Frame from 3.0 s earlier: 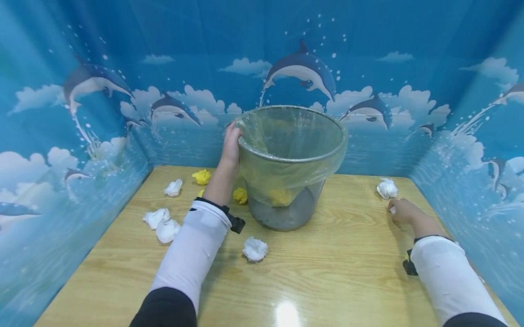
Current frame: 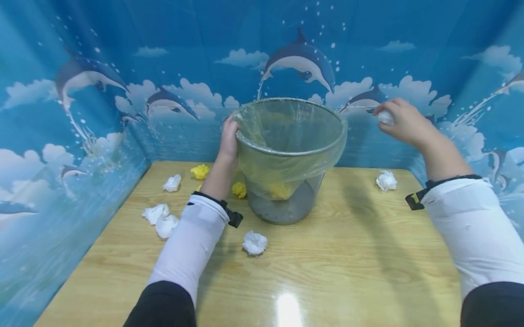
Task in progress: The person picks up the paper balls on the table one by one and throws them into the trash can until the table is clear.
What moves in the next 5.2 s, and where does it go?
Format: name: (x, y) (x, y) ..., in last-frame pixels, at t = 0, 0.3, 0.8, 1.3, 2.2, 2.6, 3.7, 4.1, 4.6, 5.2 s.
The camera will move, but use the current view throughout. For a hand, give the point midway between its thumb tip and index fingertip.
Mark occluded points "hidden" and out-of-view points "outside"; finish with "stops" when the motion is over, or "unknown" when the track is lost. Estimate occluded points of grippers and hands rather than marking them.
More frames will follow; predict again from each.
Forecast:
white crumpled paper ball: (386, 118) (367, 107) (338, 101) (306, 108) hidden hidden hidden hidden hidden hidden
right hand: (377, 118) (357, 108) (327, 104) (296, 110) (292, 110) (296, 106) (351, 96) (372, 107) (386, 126) (382, 147)

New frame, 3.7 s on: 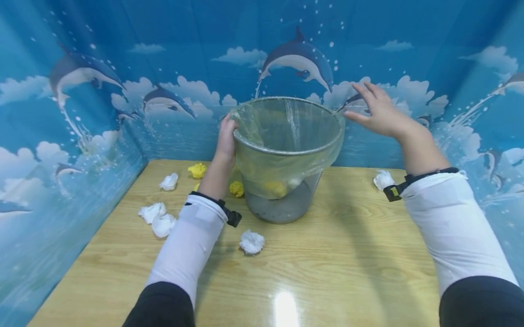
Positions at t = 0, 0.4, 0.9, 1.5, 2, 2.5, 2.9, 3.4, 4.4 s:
white crumpled paper ball: (383, 181) (383, 181) (383, 181) (383, 181) (383, 181) (379, 182) (378, 188) (377, 190) hidden
right hand: (349, 96) (370, 107) (384, 126) (379, 147) (372, 169) (375, 181) (375, 188) (373, 192) unknown

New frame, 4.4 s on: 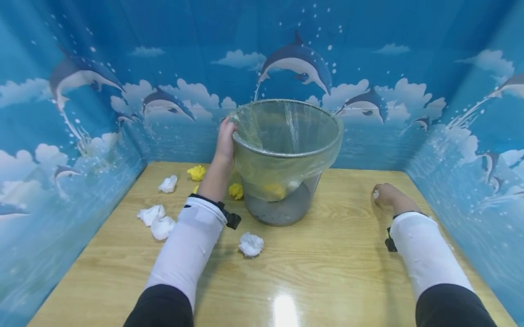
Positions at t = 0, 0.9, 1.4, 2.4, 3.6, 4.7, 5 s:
white crumpled paper ball: hidden (377, 193) (384, 187) (382, 144) (346, 102) (315, 105) (311, 105)

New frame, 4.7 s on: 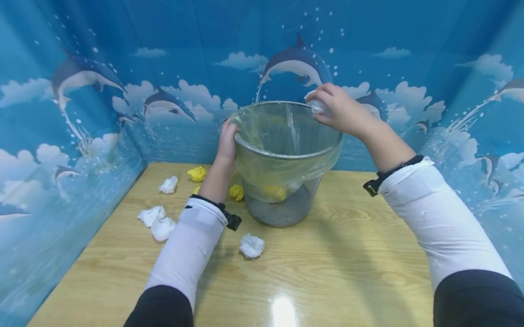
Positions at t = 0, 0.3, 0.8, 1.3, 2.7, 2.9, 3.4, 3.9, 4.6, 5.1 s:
right hand: (309, 109) (305, 110) (301, 111) (300, 112) (325, 110) (327, 111) (332, 114) (336, 121) stops

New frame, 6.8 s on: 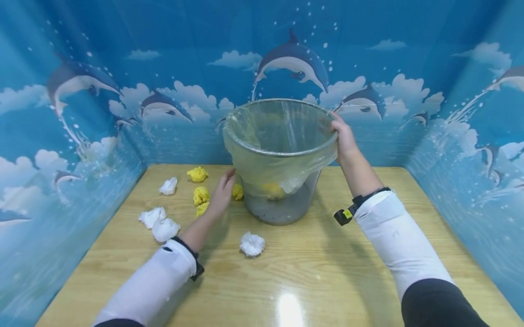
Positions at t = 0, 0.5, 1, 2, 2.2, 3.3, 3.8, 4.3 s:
left hand: (232, 172) (240, 198) (256, 222) (269, 247) (268, 248) stops

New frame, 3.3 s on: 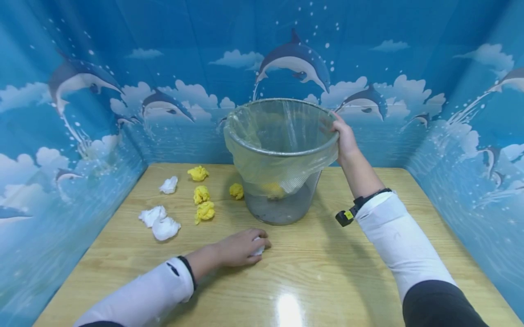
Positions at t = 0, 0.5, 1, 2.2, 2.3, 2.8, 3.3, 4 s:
white crumpled paper ball: (258, 246) (258, 246) (260, 245) (278, 205) (279, 198) (274, 139) (271, 101) (277, 87)
left hand: (265, 251) (265, 251) (266, 251) (292, 207) (293, 198) (289, 136) (284, 97) (287, 84)

